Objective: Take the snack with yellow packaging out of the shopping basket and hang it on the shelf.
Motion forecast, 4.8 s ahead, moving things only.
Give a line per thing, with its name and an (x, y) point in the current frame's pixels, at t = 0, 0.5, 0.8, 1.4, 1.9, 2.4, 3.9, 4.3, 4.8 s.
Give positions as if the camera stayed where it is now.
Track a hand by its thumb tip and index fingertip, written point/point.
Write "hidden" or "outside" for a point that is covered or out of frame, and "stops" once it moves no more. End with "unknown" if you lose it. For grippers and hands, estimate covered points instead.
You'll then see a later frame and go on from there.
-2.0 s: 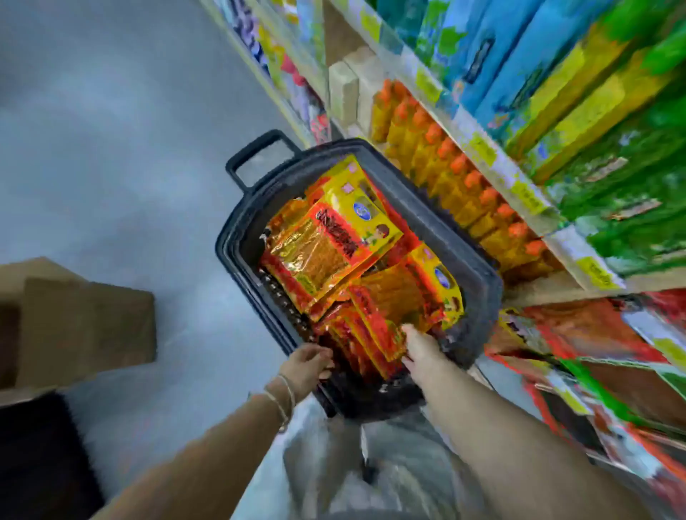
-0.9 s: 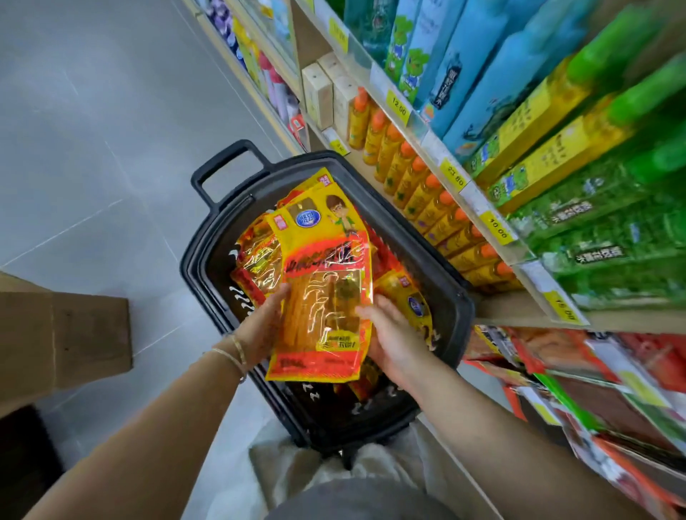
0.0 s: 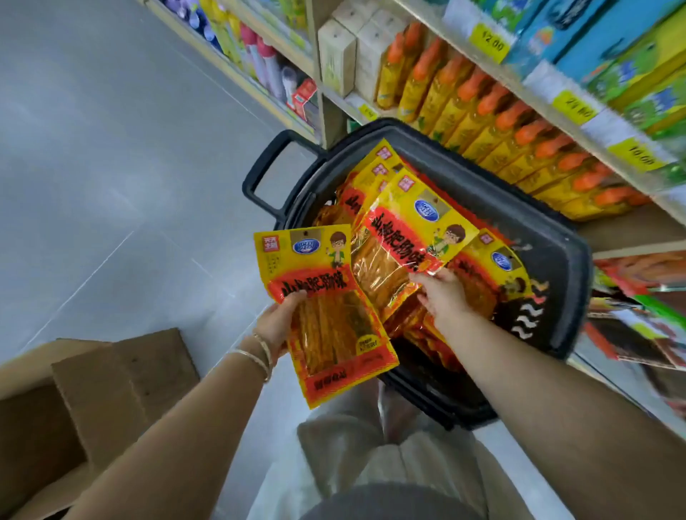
yellow snack packet: (325, 311) (528, 313) outside hidden hidden hidden hidden hidden hidden
yellow snack packet: (401, 247) outside outside hidden hidden hidden hidden hidden hidden
left hand: (307, 292)/(312, 301) (546, 264)/(515, 249) outside unknown
right hand: (407, 272)/(417, 269) (654, 369)/(655, 367) outside unknown

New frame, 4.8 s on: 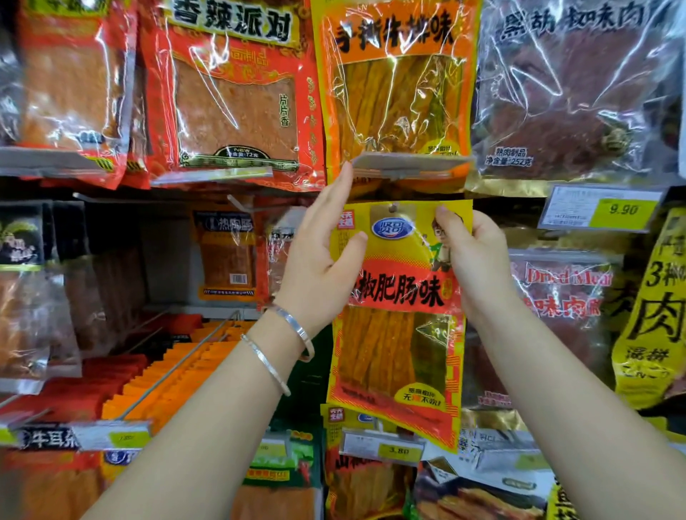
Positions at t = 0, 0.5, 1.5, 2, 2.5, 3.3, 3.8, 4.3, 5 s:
yellow snack packet: (399, 316) (396, 275) (374, 275) hidden hidden hidden hidden hidden hidden
left hand: (361, 230)/(347, 159) (362, 333)/(367, 277) (330, 346)/(336, 342) outside unknown
right hand: (439, 205)/(437, 225) (404, 329)/(403, 279) (370, 358)/(368, 353) outside unknown

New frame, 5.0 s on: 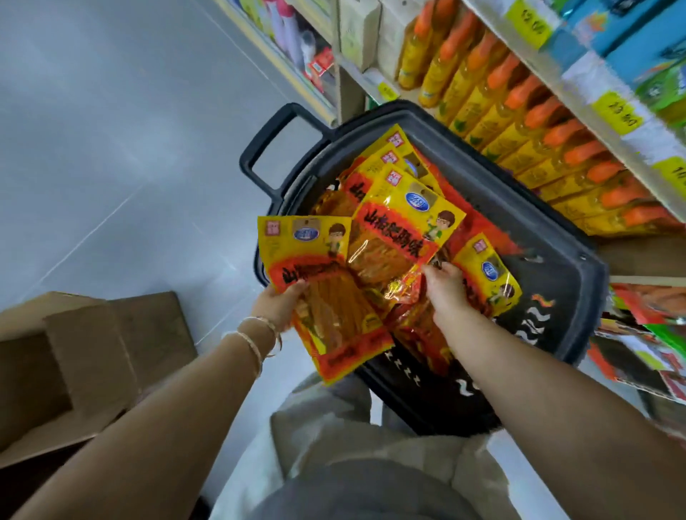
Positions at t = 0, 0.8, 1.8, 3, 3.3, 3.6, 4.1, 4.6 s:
yellow snack packet: (322, 296) (387, 298) hidden hidden hidden hidden hidden hidden
yellow snack packet: (397, 233) (479, 281) hidden hidden hidden hidden hidden hidden
left hand: (305, 282)/(304, 290) (373, 242)/(371, 233) unknown
right hand: (419, 264)/(428, 262) (512, 297)/(504, 293) unknown

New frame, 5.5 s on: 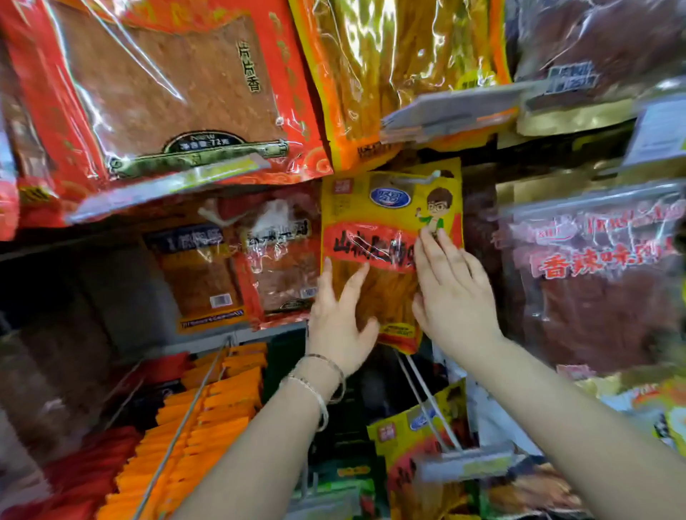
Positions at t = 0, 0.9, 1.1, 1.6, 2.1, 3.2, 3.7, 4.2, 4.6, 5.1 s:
yellow snack packet: (388, 257) (361, 253) stops
left hand: (375, 315)/(367, 260) outside outside unknown
right hand: (427, 299)/(427, 247) outside outside unknown

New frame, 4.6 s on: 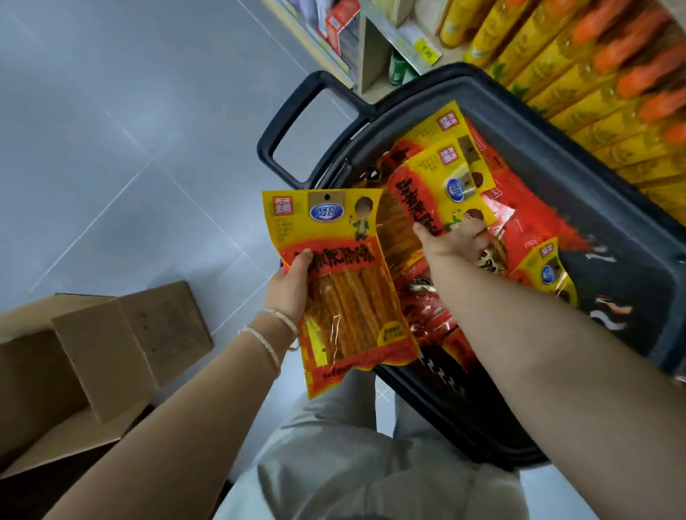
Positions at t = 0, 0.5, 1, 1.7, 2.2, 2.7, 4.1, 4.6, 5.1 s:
yellow snack packet: (338, 287) (341, 280) outside hidden hidden hidden hidden hidden hidden
yellow snack packet: (431, 202) (485, 251) outside hidden hidden hidden hidden hidden hidden
left hand: (306, 250)/(316, 262) (318, 249)/(324, 253) outside unknown
right hand: (415, 223)/(469, 231) (496, 277)/(520, 278) outside unknown

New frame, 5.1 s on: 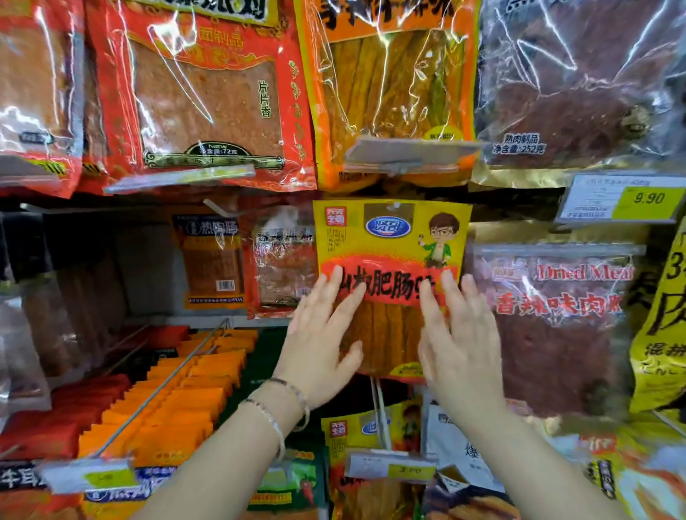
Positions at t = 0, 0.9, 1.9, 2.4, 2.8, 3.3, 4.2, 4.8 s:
yellow snack packet: (390, 287) (354, 302) hidden hidden hidden hidden hidden hidden
left hand: (361, 341)/(364, 282) (294, 401)/(308, 397) unknown
right hand: (428, 325)/(427, 279) (370, 412)/(362, 407) outside outside outside outside outside outside

